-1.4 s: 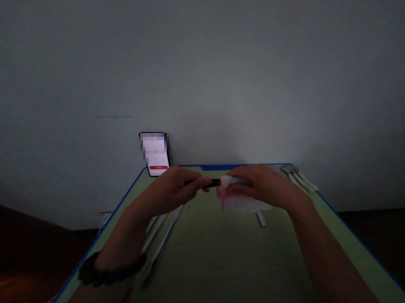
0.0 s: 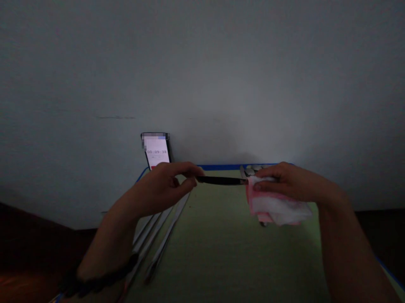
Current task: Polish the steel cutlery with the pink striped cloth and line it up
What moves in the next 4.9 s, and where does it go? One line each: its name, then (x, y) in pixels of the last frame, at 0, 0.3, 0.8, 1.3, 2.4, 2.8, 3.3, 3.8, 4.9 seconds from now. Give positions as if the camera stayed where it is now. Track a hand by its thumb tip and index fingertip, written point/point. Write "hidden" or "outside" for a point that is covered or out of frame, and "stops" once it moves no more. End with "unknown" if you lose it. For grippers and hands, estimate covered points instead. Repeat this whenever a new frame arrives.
pink and white striped cloth: (275, 205) (275, 205) (255, 214) (262, 192) (254, 203) (254, 203) (255, 204) (272, 202) (264, 196)
steel table knife: (243, 181) (245, 183) (230, 188) (236, 173) (237, 183) (236, 184) (233, 184) (236, 179) (235, 179)
left hand: (198, 180)/(204, 179) (215, 184)/(212, 185) (227, 189)/(227, 192) (190, 171)/(187, 176) unknown
right hand: (256, 187)/(255, 193) (255, 188)/(254, 193) (233, 193)/(241, 199) (249, 180)/(247, 181) (240, 186)/(242, 192) (238, 186)/(244, 192) (237, 187)/(237, 191) (253, 186)/(252, 189) (252, 183)/(244, 181)

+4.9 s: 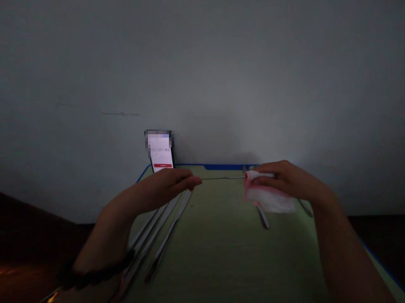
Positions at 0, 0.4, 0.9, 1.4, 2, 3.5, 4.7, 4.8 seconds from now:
pink and white striped cloth: (267, 195) (260, 207) (256, 206) (256, 209) (255, 210) (276, 204) (256, 213) (255, 211)
steel table knife: (237, 178) (231, 185) (228, 181) (229, 180) (227, 181) (238, 184) (225, 190) (224, 190)
left hand: (201, 182)/(194, 192) (214, 188)/(203, 193) (223, 187)/(220, 183) (224, 184)/(223, 182) (216, 182)/(217, 179) (202, 186)/(198, 189) (213, 191)/(200, 201) (217, 192)/(202, 202)
right hand: (255, 182)/(247, 180) (242, 192)/(243, 197) (237, 191)/(241, 194) (237, 191)/(241, 194) (236, 193)/(238, 195) (255, 184)/(261, 194) (235, 194)/(245, 201) (234, 194)/(243, 202)

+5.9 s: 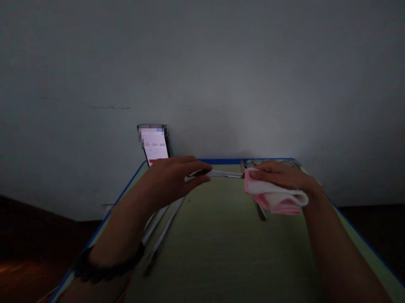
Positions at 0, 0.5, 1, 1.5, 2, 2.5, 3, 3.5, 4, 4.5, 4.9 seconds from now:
pink and white striped cloth: (274, 194) (257, 203) (252, 196) (268, 196) (247, 207) (248, 194) (255, 206) (245, 171) (242, 182) (249, 165) (249, 181)
steel table knife: (235, 175) (229, 179) (226, 175) (233, 178) (219, 185) (214, 160) (215, 186) (213, 169) (216, 160) (221, 157) (221, 157)
left hand: (208, 180)/(211, 170) (215, 182)/(224, 179) (209, 177)/(215, 174) (199, 179)/(198, 185) (208, 179)/(199, 193) (181, 146)/(183, 153) (202, 190)/(187, 206) (180, 149)/(170, 169) (176, 142)/(174, 160) (179, 142)/(176, 158) (175, 141)/(169, 155)
right hand: (251, 176)/(256, 188) (238, 184)/(249, 194) (235, 178)/(244, 189) (250, 181)/(255, 186) (234, 179)/(241, 192) (244, 177)/(240, 182) (239, 190)/(248, 197) (256, 155)/(242, 154) (243, 178)/(233, 165) (258, 152)/(248, 146) (250, 172)/(241, 160)

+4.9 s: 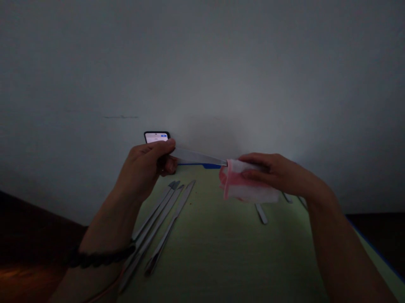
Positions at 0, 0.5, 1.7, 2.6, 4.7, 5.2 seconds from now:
pink and white striped cloth: (246, 183) (252, 186) (241, 210) (238, 194) (265, 146) (223, 158)
steel table knife: (218, 161) (221, 163) (212, 188) (194, 154) (246, 173) (234, 163)
left hand: (175, 147)/(170, 159) (177, 146)/(172, 160) (208, 189)/(205, 198) (184, 145)/(186, 143) (238, 184)/(243, 199) (228, 181)/(228, 194)
right hand: (245, 175)/(238, 163) (239, 179)/(246, 170) (221, 192)/(235, 203) (227, 177)/(230, 186) (268, 143)/(256, 142) (241, 156)/(230, 173)

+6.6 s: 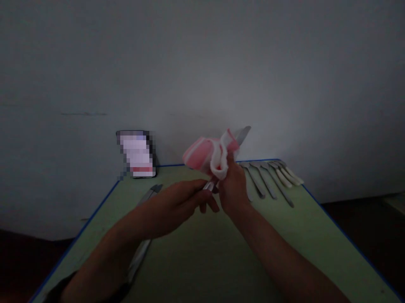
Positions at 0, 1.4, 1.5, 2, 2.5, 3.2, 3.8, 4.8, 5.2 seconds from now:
pink and white striped cloth: (212, 155) (217, 155) (219, 154) (216, 192) (213, 233) (209, 279) stops
steel table knife: (221, 169) (218, 180) (218, 179) (225, 181) (178, 197) (235, 193) (242, 189) (240, 193) (241, 194)
steel table knife: (242, 195) (242, 195) (242, 195) (242, 195) (242, 195) (253, 193) (251, 188) (249, 192) (247, 193)
left hand: (214, 196)/(219, 209) (222, 190)/(214, 208) (222, 191)/(214, 209) (211, 201)/(196, 221) (177, 207)/(176, 228) (239, 201)/(234, 207) (242, 198)/(233, 203) (239, 199)/(231, 180) (240, 201)/(233, 181)

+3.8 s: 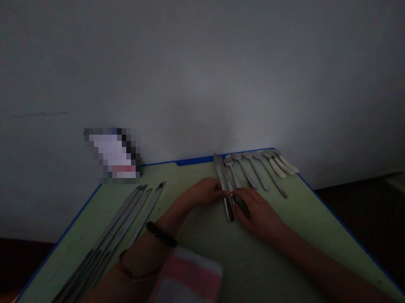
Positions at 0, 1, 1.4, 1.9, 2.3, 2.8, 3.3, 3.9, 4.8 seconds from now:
pink and white striped cloth: (189, 277) (189, 277) (189, 277) (189, 277) (189, 277) (189, 277) (189, 277) (189, 277) (170, 265)
steel table knife: (223, 187) (223, 191) (224, 192) (226, 189) (227, 186) (226, 186) (226, 187) (226, 188) (205, 196)
steel table knife: (231, 186) (230, 190) (229, 191) (231, 190) (231, 186) (230, 186) (230, 186) (231, 188) (210, 195)
steel table knife: (143, 219) (143, 219) (143, 219) (143, 219) (143, 219) (143, 219) (143, 219) (143, 219) (128, 246)
left hand: (229, 195)/(219, 200) (226, 195)/(218, 175) (227, 198)/(220, 176) (229, 193)/(223, 171) (231, 191)/(222, 170) (231, 191)/(223, 171) (231, 190)/(222, 169) (228, 190)/(222, 171) (139, 236)/(131, 242)
right hand: (237, 207)/(230, 195) (238, 216)/(233, 206) (244, 217)/(231, 202) (237, 220)/(231, 202) (239, 216)/(233, 200) (245, 214)/(234, 201) (241, 215)/(233, 202) (242, 213)/(233, 200) outside/(154, 258)

